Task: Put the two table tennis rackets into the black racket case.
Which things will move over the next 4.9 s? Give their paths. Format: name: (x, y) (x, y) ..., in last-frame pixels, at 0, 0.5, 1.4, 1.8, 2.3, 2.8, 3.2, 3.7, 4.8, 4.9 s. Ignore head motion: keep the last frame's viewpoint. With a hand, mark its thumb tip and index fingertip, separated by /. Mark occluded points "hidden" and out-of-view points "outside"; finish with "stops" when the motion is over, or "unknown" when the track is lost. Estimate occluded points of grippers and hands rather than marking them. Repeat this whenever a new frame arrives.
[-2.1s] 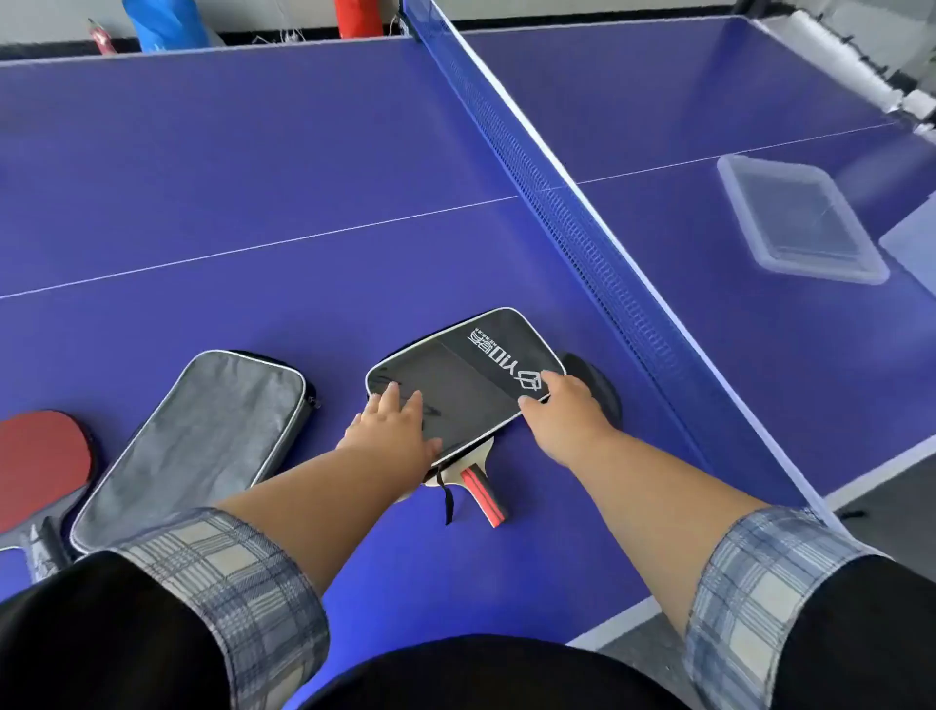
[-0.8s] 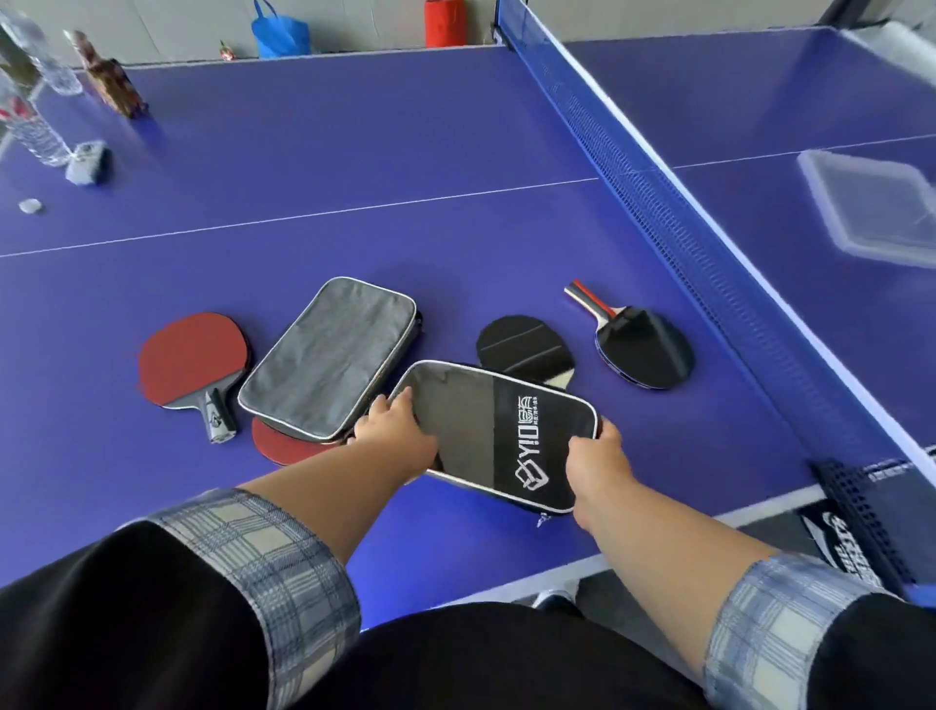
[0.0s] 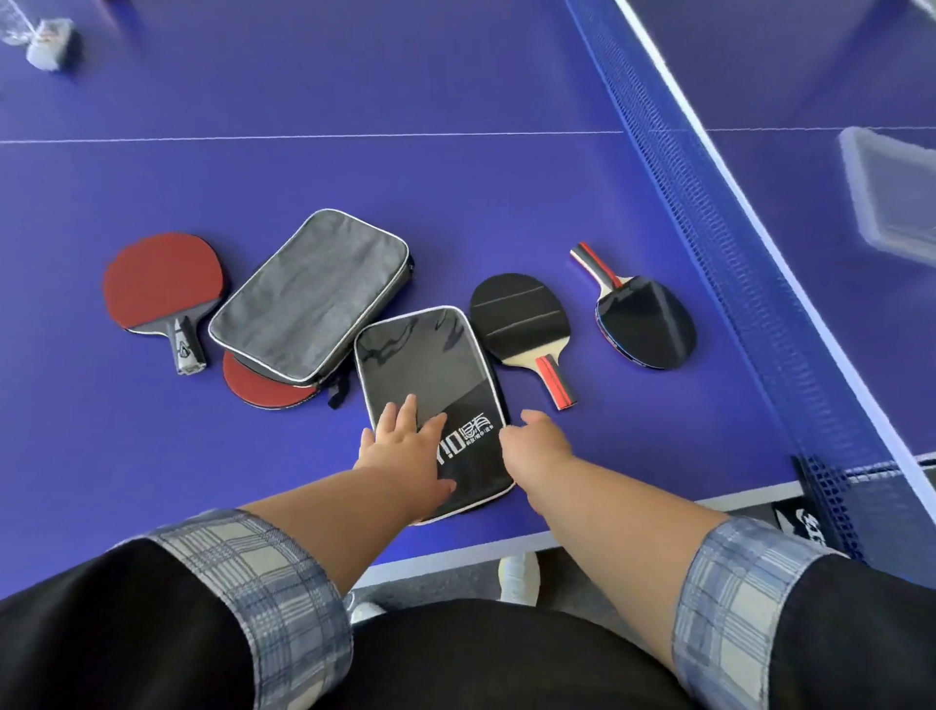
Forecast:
black racket case with clear window: (433, 410) (441, 426) (431, 442) (422, 433) (423, 450) (427, 476) stops
black racket with striped rubber: (524, 325) (524, 325) (524, 325) (524, 325) (524, 325) (533, 314) (534, 307) (483, 301) (444, 426) (440, 427)
left hand: (456, 479)/(440, 406) (480, 456)/(459, 408) (355, 463)/(336, 368) (233, 507)/(236, 415) (344, 473)/(355, 428) (513, 330)/(488, 303) (508, 313)/(497, 314) (446, 328)/(458, 303) (393, 419)/(393, 415) (374, 398)/(384, 384)
right hand: (511, 433)/(514, 416) (501, 426)/(508, 432) (360, 424)/(321, 438) (305, 509)/(313, 446) (398, 467)/(406, 420) (577, 324)/(575, 309) (563, 304)/(568, 288) (519, 302)/(521, 276) (455, 412)/(468, 379) (422, 389)/(434, 355)

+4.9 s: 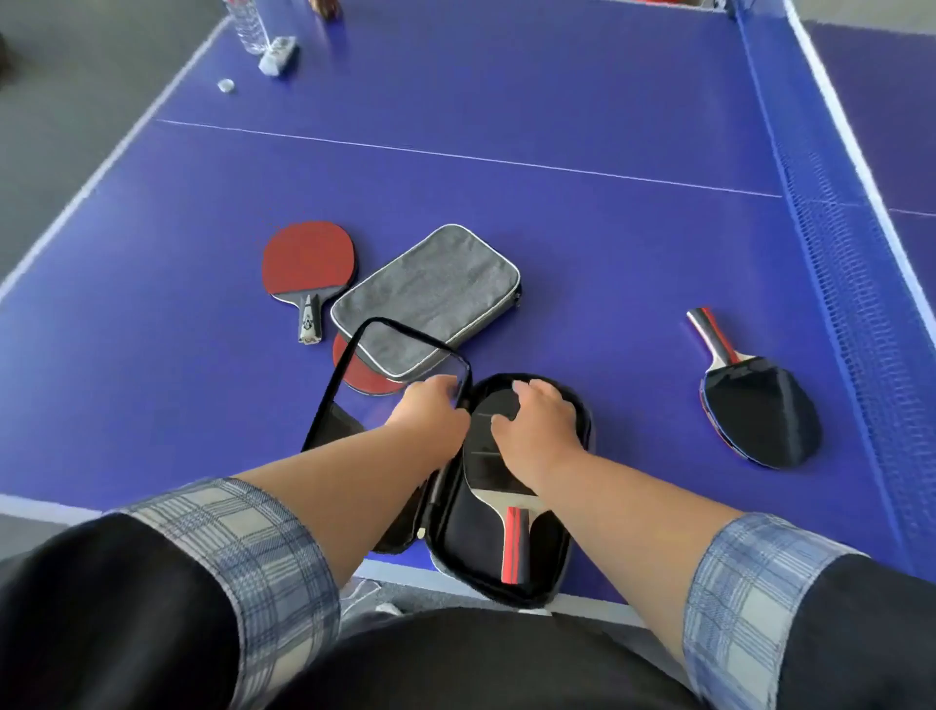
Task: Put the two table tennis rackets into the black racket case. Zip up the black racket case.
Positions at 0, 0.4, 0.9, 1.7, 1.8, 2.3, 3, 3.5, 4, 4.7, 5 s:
black racket case with clear window: (471, 498) (471, 498) (471, 498) (471, 498) (471, 498) (471, 498) (471, 498) (471, 498) (486, 455) (520, 462) (531, 476)
black racket with striped rubber: (505, 454) (521, 526) (521, 526) (521, 526) (521, 526) (521, 526) (521, 526) (521, 526) hidden hidden hidden
red racket with gray handle: (309, 265) (309, 265) (305, 262) (348, 262) (377, 275) (515, 395) (533, 443) (536, 443) (535, 447) (541, 429) (541, 429)
left hand: (451, 409)/(463, 398) (273, 331)/(282, 312) (259, 293)/(261, 288) (298, 280)/(282, 261) (327, 295)/(311, 273) (473, 422)/(455, 379) (481, 462)/(476, 418) (468, 448)/(472, 406) (345, 385)/(352, 397) (462, 476)/(493, 472) (473, 469)/(532, 460)
right hand: (497, 413)/(517, 383) (350, 306)/(358, 283) (312, 269)/(334, 262) (358, 278)/(399, 255) (386, 296)/(427, 270) (534, 434)/(554, 408) (555, 498)/(573, 476) (551, 490)/(606, 457) (456, 491)/(499, 455) (500, 535)/(499, 539) (557, 569)/(554, 573)

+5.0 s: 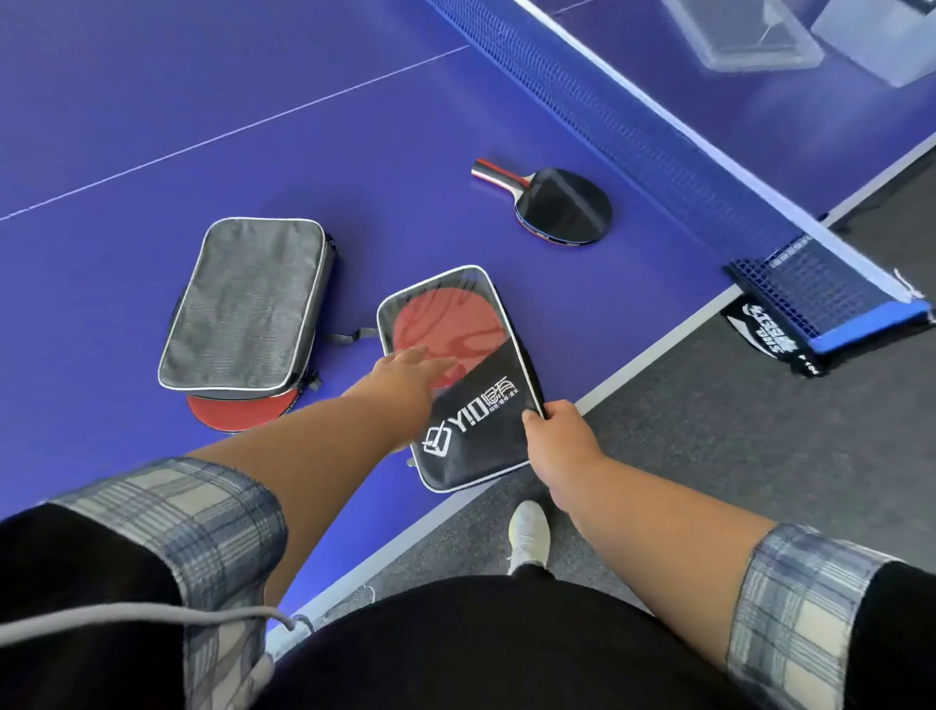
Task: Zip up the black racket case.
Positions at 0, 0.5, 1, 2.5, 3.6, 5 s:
black racket case with clear window: (461, 378) (456, 376) (470, 348) (466, 343) (462, 352) (488, 331)
left hand: (415, 398)/(453, 354) (433, 404)/(468, 352) (482, 341)/(482, 298) (482, 303)/(470, 277) (475, 300)/(464, 278) (422, 267)/(437, 251)
right hand: (530, 409)/(529, 416) (541, 383)/(539, 377) (534, 280)/(521, 279) (588, 297)/(593, 310) (534, 256)/(525, 265) (421, 301)/(460, 263)

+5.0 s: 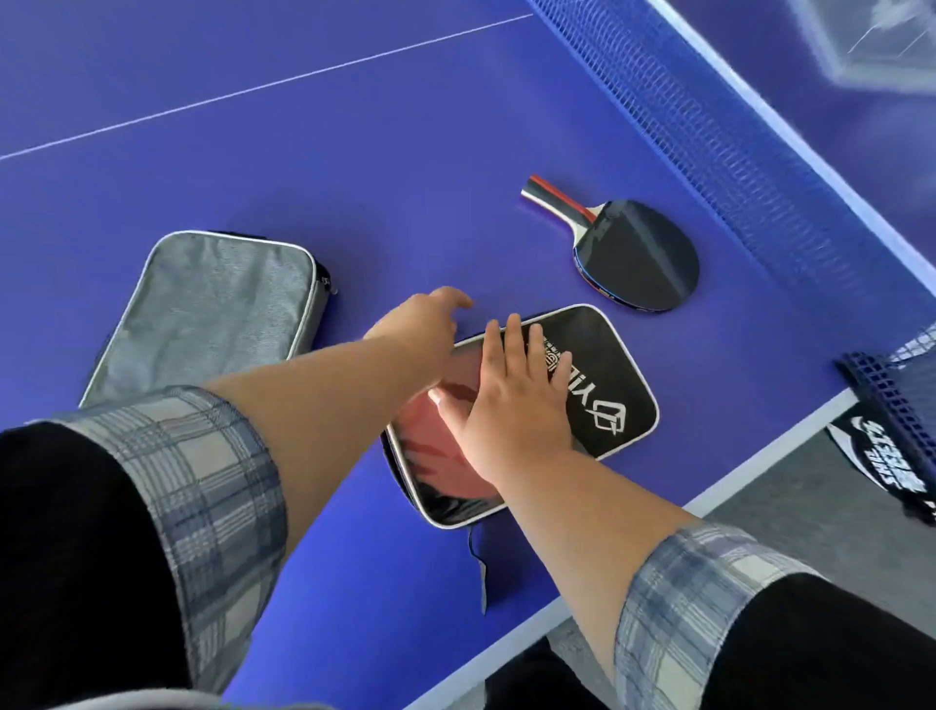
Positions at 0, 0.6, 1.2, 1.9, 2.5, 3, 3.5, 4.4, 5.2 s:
red racket with gray handle: (450, 436) (450, 436) (450, 436) (450, 436) (450, 436) (450, 436) (450, 436) (450, 436) (465, 411)
left hand: (443, 327)/(465, 303) (440, 326)/(448, 336) (343, 422)/(349, 420) (413, 531)/(411, 541) (434, 540)/(433, 550) (395, 559)/(411, 539) (420, 541)/(426, 536) (387, 512)/(443, 447) (447, 480)/(415, 449)
right hand: (438, 385)/(495, 326) (437, 385)/(484, 324) (440, 385)/(472, 325) (442, 445)/(426, 373) (439, 442)/(424, 372) (434, 439)/(422, 367) (445, 458)/(421, 399) (461, 520)/(473, 550) (598, 381)/(614, 371)

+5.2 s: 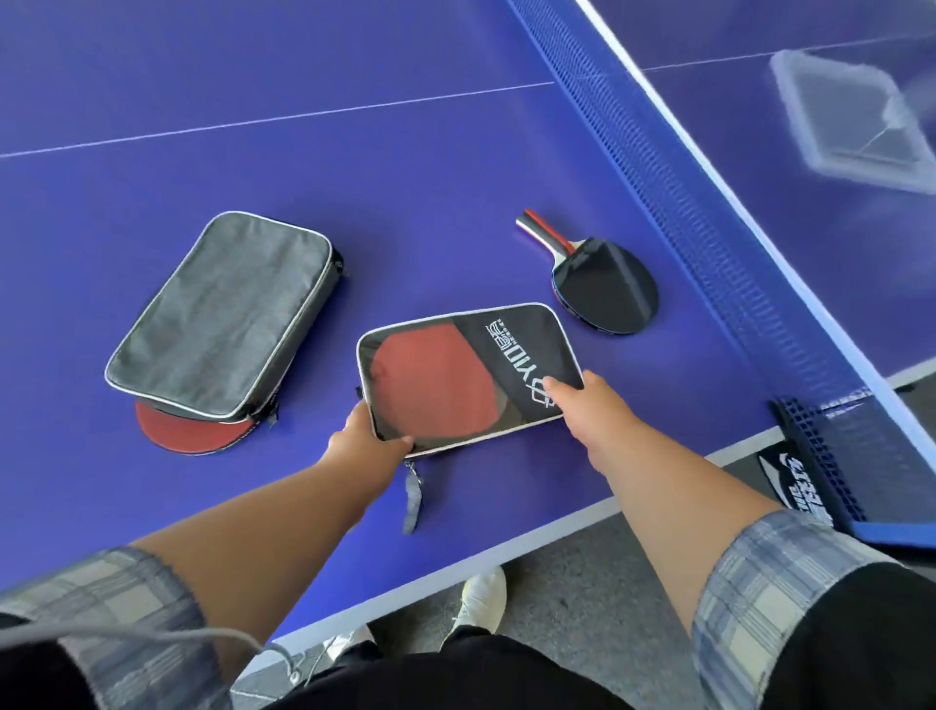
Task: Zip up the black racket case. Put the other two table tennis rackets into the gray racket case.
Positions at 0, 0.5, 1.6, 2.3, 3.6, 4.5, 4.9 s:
black racket case with clear window: (471, 379) (415, 386) outside outside stops
gray racket case: (222, 316) (222, 316) (222, 316) (222, 316) (337, 416) (410, 399) (476, 392)
red racket with gray handle: (434, 385) (371, 361) outside stops
left hand: (407, 434)/(387, 408) (307, 380)/(283, 341) outside outside (278, 492)/(263, 482) (414, 421)/(392, 453) (560, 424)/(553, 370)
right hand: (547, 376)/(568, 375) (513, 362)/(540, 340) outside/(91, 457) (124, 397)/(127, 392) (420, 448)/(408, 411) (452, 412)/(458, 398) (579, 352)/(580, 287)

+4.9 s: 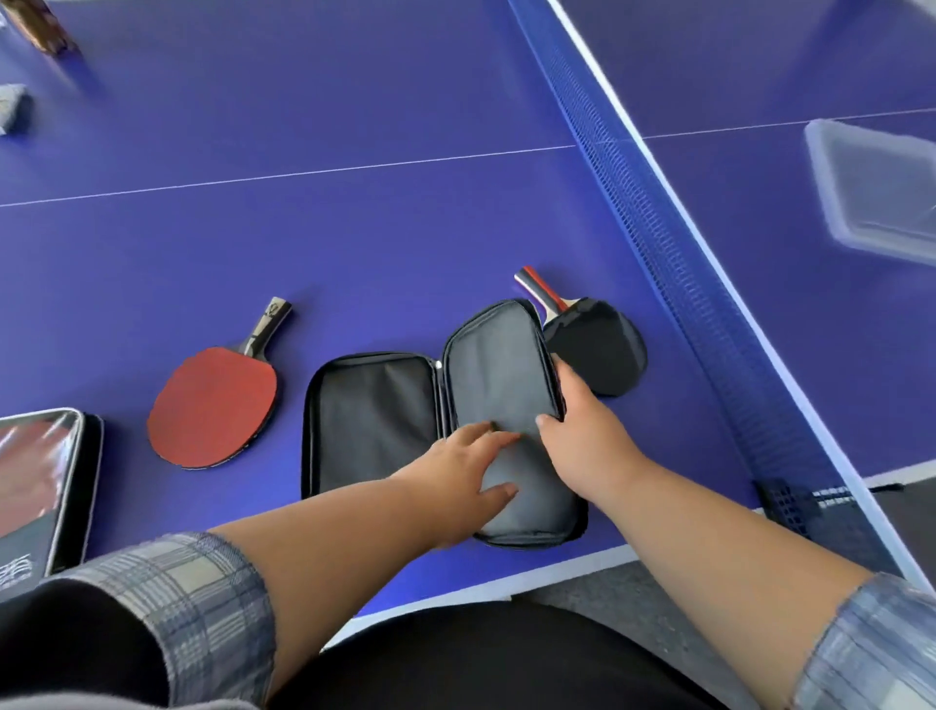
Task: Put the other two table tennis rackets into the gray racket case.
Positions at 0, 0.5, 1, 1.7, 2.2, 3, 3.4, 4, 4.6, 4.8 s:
gray racket case: (443, 439) (476, 438) stops
glossy black racket with red-striped handle: (594, 344) (594, 344) (605, 342) (566, 338) (405, 393) (388, 391) (386, 389) (363, 372) stops
red racket with dark handle: (216, 403) (216, 403) (216, 403) (216, 403) (216, 403) (216, 403) (216, 403) (216, 403) (240, 394) (287, 383)
left hand: (512, 483)/(517, 428) (536, 440)/(531, 434) (566, 345)/(551, 342) (457, 300)/(476, 330) (387, 435)/(386, 457) (393, 475)/(378, 459) (374, 518)/(380, 473) (248, 417)/(249, 381) (180, 400)/(155, 381) (234, 397)/(240, 390)
right hand: (540, 414)/(550, 351) (619, 393)/(631, 379) (629, 375)/(639, 374) (622, 302)/(613, 290) (439, 402)/(447, 364) (405, 426)/(421, 371) (378, 446)/(391, 392) (302, 393)/(320, 362) (268, 389)/(277, 377) (299, 409)/(305, 401)

